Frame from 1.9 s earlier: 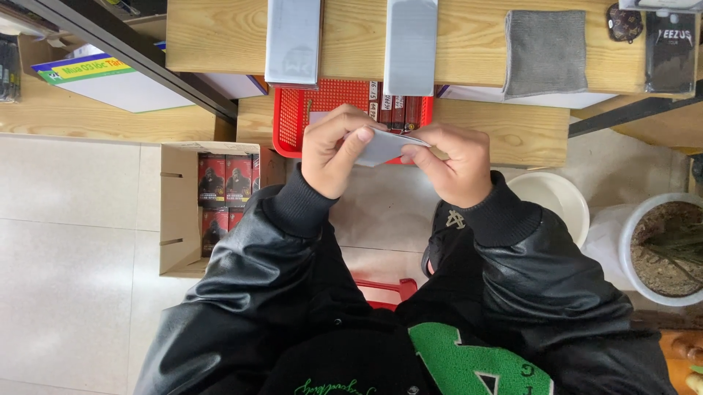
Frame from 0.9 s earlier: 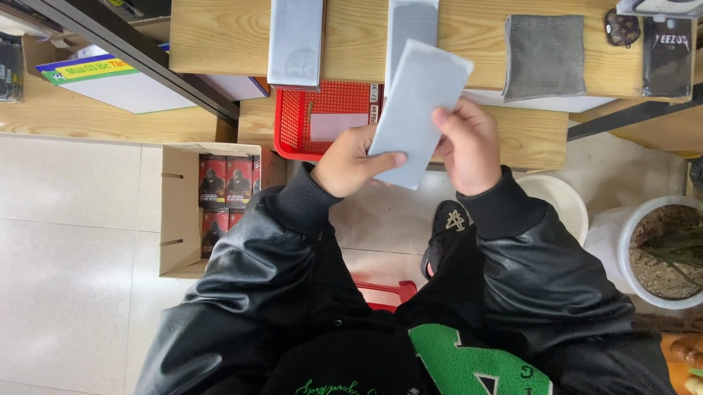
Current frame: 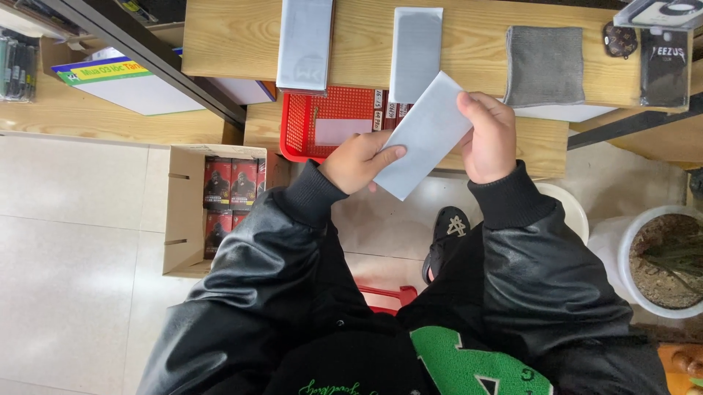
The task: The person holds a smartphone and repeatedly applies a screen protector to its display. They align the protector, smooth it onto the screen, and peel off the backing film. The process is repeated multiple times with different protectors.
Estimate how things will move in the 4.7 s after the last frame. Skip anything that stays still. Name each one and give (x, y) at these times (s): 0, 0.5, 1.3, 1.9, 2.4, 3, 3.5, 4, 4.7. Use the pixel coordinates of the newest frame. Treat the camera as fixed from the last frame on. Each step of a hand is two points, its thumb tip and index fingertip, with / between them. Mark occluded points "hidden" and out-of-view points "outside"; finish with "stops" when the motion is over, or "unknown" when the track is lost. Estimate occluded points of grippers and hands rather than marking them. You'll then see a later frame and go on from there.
white protector sleeve: (423, 136) (348, 73) (306, 38) (306, 40) (303, 64) stops
white protector sleeve: (416, 54) (416, 54) (416, 54) (416, 54) (418, 64) (429, 88) (381, 212) (400, 303) (398, 292)
left hand: (401, 149)/(406, 149) (331, 83)/(329, 92) (288, 43)/(276, 42) (290, 44)/(274, 38) (387, 99)/(385, 91) (377, 119)/(369, 107) (339, 145)/(405, 139) (350, 203)/(422, 214) (349, 202)/(420, 210)
right hand: (464, 102)/(456, 106) (475, 84)/(468, 92) (447, 106)/(438, 113) (451, 98)/(446, 104) (427, 90)/(431, 98) (441, 106)/(441, 103) (393, 219)/(393, 225) (382, 268)/(383, 274) (390, 272)/(387, 271)

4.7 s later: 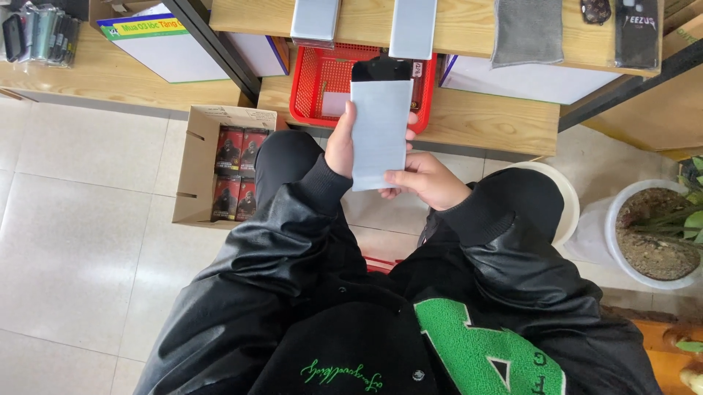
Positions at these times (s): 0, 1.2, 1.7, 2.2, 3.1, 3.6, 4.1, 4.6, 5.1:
white protector sleeve: (380, 134) (411, 194) (417, 175) (400, 142) (391, 85) (385, 84) (365, 70) (363, 69) (375, 77)
black screen protector with eagle logo: (381, 72) (430, 138) (489, 75) (436, 90) (395, 95) (387, 90) (366, 72) (365, 72) (380, 88)
left hand: (346, 98)/(407, 110) (395, 151)/(444, 169) (409, 143)/(457, 159) (400, 89)/(447, 108) (376, 51)/(419, 63) (365, 46)/(401, 47) (335, 27)/(371, 25) (334, 31)/(380, 30) (367, 43)/(407, 53)
right hand: (380, 176)/(378, 179) (457, 125)/(418, 103) (565, 14)/(510, 8) (490, 25)/(442, 25) (459, 40)/(423, 30) (410, 78)/(400, 39) (373, 125)/(353, 88) (379, 131)/(356, 93) (400, 88)/(390, 41)

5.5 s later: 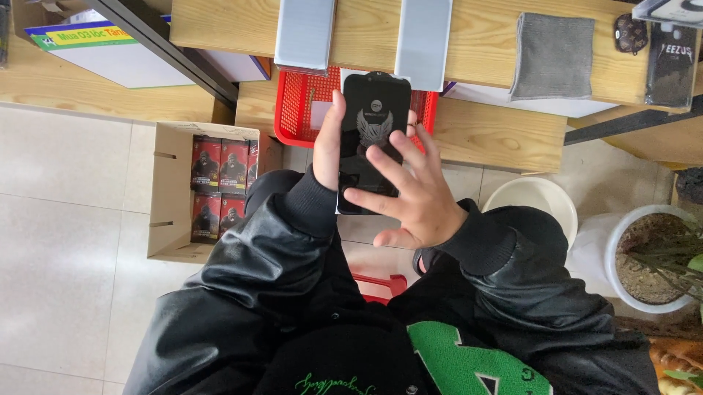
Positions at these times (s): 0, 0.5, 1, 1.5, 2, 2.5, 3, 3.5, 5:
white protector sleeve: (372, 143) (375, 145) (393, 165) (374, 144) (396, 171) (374, 142) (368, 139) (375, 144) (392, 162)
black screen protector with eagle logo: (373, 144) (376, 147) (394, 169) (376, 144) (398, 174) (376, 142) (370, 137) (377, 145) (395, 164)
left hand: (334, 91)/(404, 99) (341, 92)/(406, 103) (373, 115)/(432, 128) (338, 95)/(405, 102) (381, 126)/(423, 132) (339, 93)/(405, 96) (328, 92)/(397, 94) (337, 99)/(407, 102) (375, 122)/(425, 128)
right hand: (381, 246)/(346, 195) (394, 236)/(358, 187) (449, 163)/(441, 96) (375, 244)/(343, 198) (433, 179)/(413, 118) (385, 234)/(358, 181) (371, 252)/(332, 213) (373, 240)/(339, 200) (433, 158)/(434, 91)

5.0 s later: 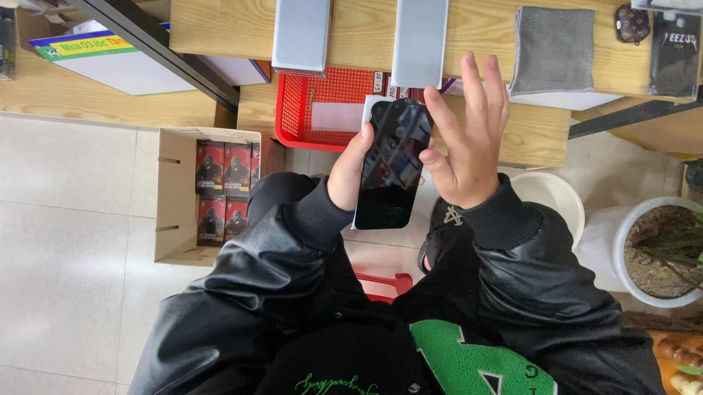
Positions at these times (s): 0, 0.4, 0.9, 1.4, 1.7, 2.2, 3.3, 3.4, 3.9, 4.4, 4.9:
white protector sleeve: (389, 162) (388, 160) (367, 144) (335, 121) (335, 120) (335, 124) (331, 127) (332, 127) (340, 151) (349, 151) (379, 152)
black screen protector with eagle logo: (392, 165) (394, 162) (375, 143) (341, 118) (339, 120) (338, 120) (331, 121) (333, 121) (351, 129) (371, 139) (398, 165)
left hand: (371, 123)/(421, 127) (364, 112)/(415, 119) (337, 103)/(383, 98) (293, 81)/(353, 67) (288, 83)/(357, 65) (286, 87)/(308, 57) (276, 88)/(309, 57) (277, 87)/(309, 59) (308, 92)/(326, 63) (349, 105)/(359, 68) (397, 160)/(411, 98)
right hand: (429, 157)/(428, 91) (435, 153)/(433, 86) (418, 183)/(404, 112) (410, 215)/(381, 155) (410, 219)/(381, 159) (393, 239)/(361, 186) (410, 218)/(388, 161) (407, 222)/(384, 166) (395, 248)/(363, 197) (396, 243)/(361, 198) (426, 208)/(390, 163)

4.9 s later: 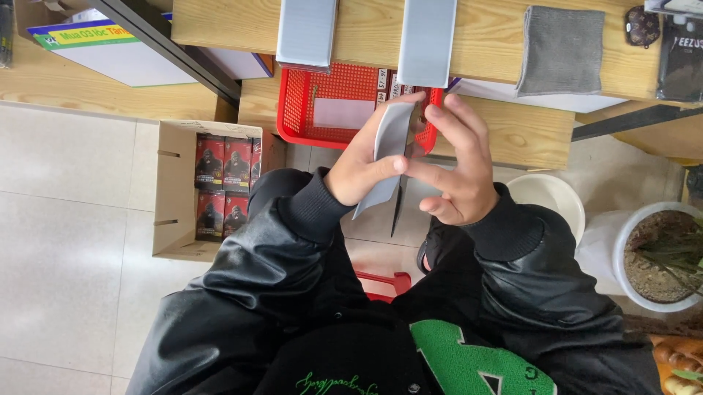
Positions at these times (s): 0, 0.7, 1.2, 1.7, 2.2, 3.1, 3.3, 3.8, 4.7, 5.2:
white protector sleeve: (386, 151) (395, 131) (386, 123) (378, 111) (379, 111) (381, 113) (381, 114) (381, 114) (380, 119) (387, 133)
black screen protector with eagle logo: (404, 165) (407, 153) (428, 154) (461, 146) (460, 147) (462, 141) (461, 140) (459, 142) (462, 157) (463, 162)
left hand: (405, 160)/(419, 96) (436, 179)/(412, 84) (416, 147)/(397, 81) (397, 127)/(390, 79) (397, 126)/(389, 81) (398, 125)/(388, 82) (398, 124)/(388, 80) (398, 123)/(388, 80) (393, 128)/(389, 83) (390, 133)/(401, 100)
right hand: (433, 209)/(396, 162) (426, 160)/(445, 86) (460, 131)/(428, 90) (515, 114)/(449, 88) (513, 120)/(430, 104) (518, 108)/(438, 99) (517, 107)/(437, 98) (516, 106)/(435, 104) (523, 132)/(440, 119) (523, 134)/(441, 125)

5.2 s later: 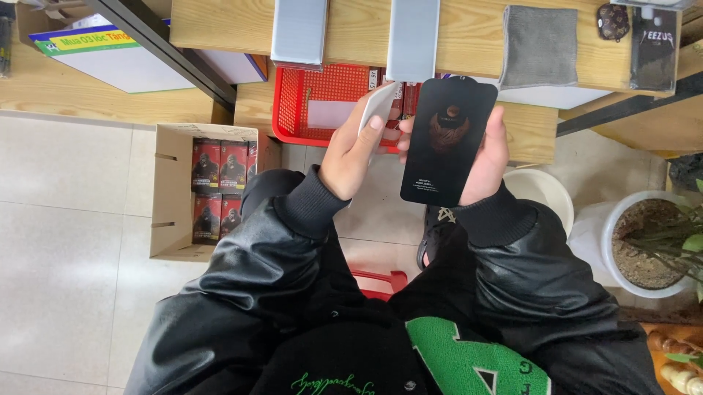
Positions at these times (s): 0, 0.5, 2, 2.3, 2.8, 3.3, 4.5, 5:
white protector sleeve: (377, 118) (375, 126) (393, 139) (388, 147) (380, 138) (380, 133) (394, 158) (386, 174)
black screen protector with eagle logo: (448, 140) (446, 126) (413, 107) (404, 106) hidden hidden hidden hidden
left hand: (379, 117)/(389, 87) (372, 105)/(391, 104) (396, 132)/(398, 128) (402, 127)/(402, 121) (374, 101)/(374, 112) (360, 91)/(369, 109) (405, 127)/(395, 135) (391, 121)/(391, 136)
right hand: (502, 112)/(427, 107) (495, 91)/(422, 90) (425, 129)/(426, 88) (409, 135)/(415, 97) (379, 168)/(374, 152) (367, 184)/(366, 195) (429, 118)/(418, 129) (413, 127)/(409, 140)

